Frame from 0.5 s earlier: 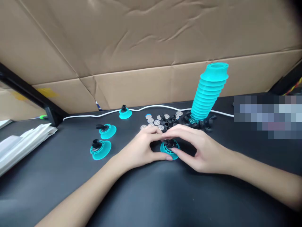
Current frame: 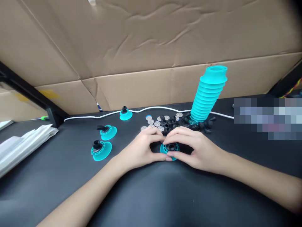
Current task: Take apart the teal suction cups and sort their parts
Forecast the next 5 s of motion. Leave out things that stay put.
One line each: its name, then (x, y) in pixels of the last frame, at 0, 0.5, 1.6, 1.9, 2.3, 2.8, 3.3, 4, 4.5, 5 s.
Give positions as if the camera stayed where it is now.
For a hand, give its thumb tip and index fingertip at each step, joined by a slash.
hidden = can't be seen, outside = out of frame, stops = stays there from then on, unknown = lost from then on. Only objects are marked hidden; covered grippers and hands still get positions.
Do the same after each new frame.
black plastic knob: (171, 146) (171, 146) (171, 145) (171, 145) (171, 145) (172, 144) (170, 145) (172, 146) (183, 137) (182, 135)
left hand: (174, 162)/(168, 149) (174, 163)/(169, 149) (173, 162)/(171, 146) (174, 163)/(171, 145) (173, 162)/(169, 146) (173, 162)/(170, 145) (173, 163)/(171, 146) (174, 162)/(169, 147) (171, 162)/(171, 144) (169, 162)/(168, 144)
right hand: (172, 153)/(165, 147) (172, 150)/(165, 146) (172, 154)/(162, 143) (175, 151)/(164, 142) (175, 151)/(162, 143) (173, 151)/(164, 142) (175, 151)/(161, 141) (174, 151)/(165, 144) (184, 144)/(175, 138) (185, 138)/(179, 136)

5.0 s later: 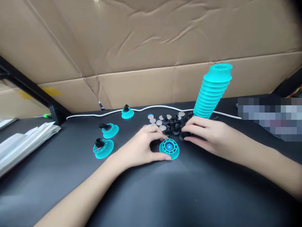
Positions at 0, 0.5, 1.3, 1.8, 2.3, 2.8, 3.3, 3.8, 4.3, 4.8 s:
teal suction cup base: (169, 149) (170, 149) (173, 148) (175, 148) (175, 148) (175, 146) (159, 124) (135, 122) (138, 123) (143, 114)
round metal disc: (169, 146) (170, 145) (173, 149) (175, 150) (175, 150) (175, 150) (175, 150) (174, 143) (173, 139) (171, 139)
left hand: (171, 160)/(171, 143) (172, 160)/(171, 142) (168, 155)/(174, 149) (168, 153)/(175, 151) (168, 153)/(174, 153) (170, 151)/(175, 151) (156, 127)/(160, 116) (133, 118)/(134, 117) (141, 123)/(138, 124) (142, 124)/(143, 117)
right hand: (188, 137)/(182, 135) (187, 133)/(177, 132) (183, 155)/(176, 153) (183, 154)/(174, 154) (183, 155)/(173, 155) (184, 153)/(175, 153) (181, 146)/(171, 128) (179, 149)/(174, 151) (185, 147)/(174, 149) (184, 148)/(174, 146)

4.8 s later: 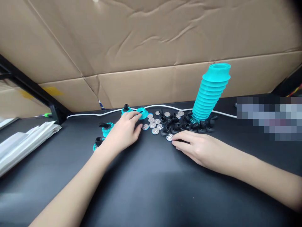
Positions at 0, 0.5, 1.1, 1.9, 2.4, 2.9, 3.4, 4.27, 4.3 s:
teal suction cup base: (127, 112) (128, 113) (129, 114) (130, 124) (137, 133) (165, 149) (170, 150) stops
black plastic knob: (126, 107) (126, 107) (125, 108) (130, 119) (135, 128) (165, 143) (171, 144) stops
left hand: (141, 124)/(143, 116) (133, 120)/(131, 111) (134, 119)/(128, 109) (130, 122)/(131, 123) (138, 132)/(137, 128) (168, 157)/(166, 141) (173, 162)/(171, 144) stops
right hand: (182, 147)/(173, 145) (182, 148)/(173, 146) (180, 150)/(173, 148) (179, 147)/(171, 144) (179, 147)/(172, 141) (178, 145)/(179, 145) (176, 149)/(170, 142) (175, 146)/(169, 144) (175, 147)/(169, 144)

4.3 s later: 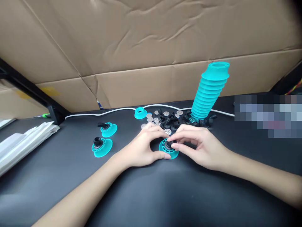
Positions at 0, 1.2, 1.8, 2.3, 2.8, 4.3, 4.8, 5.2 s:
right hand: (173, 146)/(168, 143) (172, 147)/(162, 137) (174, 149)/(170, 148) (173, 139)/(167, 135) (175, 147)/(165, 144) (172, 149)/(165, 137) (175, 147)/(167, 140) (175, 147)/(165, 139)

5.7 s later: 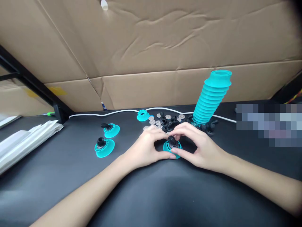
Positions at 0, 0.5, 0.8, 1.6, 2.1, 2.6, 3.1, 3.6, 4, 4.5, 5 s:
teal suction cup base: (173, 150) (173, 150) (172, 150) (172, 148) (171, 148) (172, 148) (174, 149) (175, 147) (176, 147) (175, 141) (180, 137)
black plastic knob: (174, 142) (176, 143) (175, 143) (186, 137) (182, 134) hidden hidden hidden hidden hidden hidden
left hand: (177, 160)/(173, 143) (177, 159)/(173, 145) (177, 160)/(173, 144) (175, 159)/(173, 141) (174, 158)/(173, 140) (174, 158)/(174, 140) (164, 149)/(173, 148) (169, 153)/(174, 151) (170, 152)/(175, 151) (168, 142)/(174, 143) (173, 143)/(174, 145)
right hand: (176, 149)/(169, 136) (178, 150)/(169, 140) (177, 147)/(170, 139) (187, 141)/(184, 140) (186, 138)/(181, 136) (183, 138)/(178, 133) (183, 153)/(178, 152) (183, 155)/(174, 152) (183, 156)/(175, 154) (184, 151)/(174, 141) (184, 145)/(177, 129)

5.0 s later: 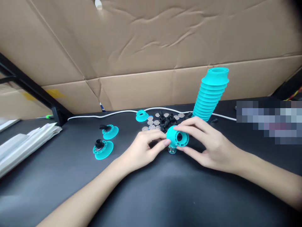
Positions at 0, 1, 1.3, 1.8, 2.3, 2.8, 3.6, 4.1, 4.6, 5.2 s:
teal suction cup base: (177, 137) (169, 137) (165, 134) (142, 113) stops
round metal disc: (172, 150) (172, 150) (172, 150) (171, 141) (171, 141) (172, 138) stops
teal suction cup with black knob: (110, 132) (110, 132) (110, 132) (110, 132) (110, 132) (115, 131) (145, 128) (173, 151) (178, 150) (178, 152)
left hand: (171, 144)/(172, 146) (171, 147)/(172, 130) (167, 140)/(166, 126) (143, 114)/(138, 109) (143, 116)/(142, 108) (123, 131)/(119, 125) (137, 124)/(140, 124) (167, 154)/(165, 142) (176, 162)/(169, 153) (178, 161)/(172, 153)
right hand: (183, 145)/(174, 129) (180, 144)/(174, 131) (181, 144)/(173, 130) (181, 151)/(169, 137) (181, 153)/(169, 143) (182, 155)/(170, 145) (182, 154)/(172, 151) (184, 148)/(172, 145) (181, 153)/(168, 144) (181, 151)/(170, 153)

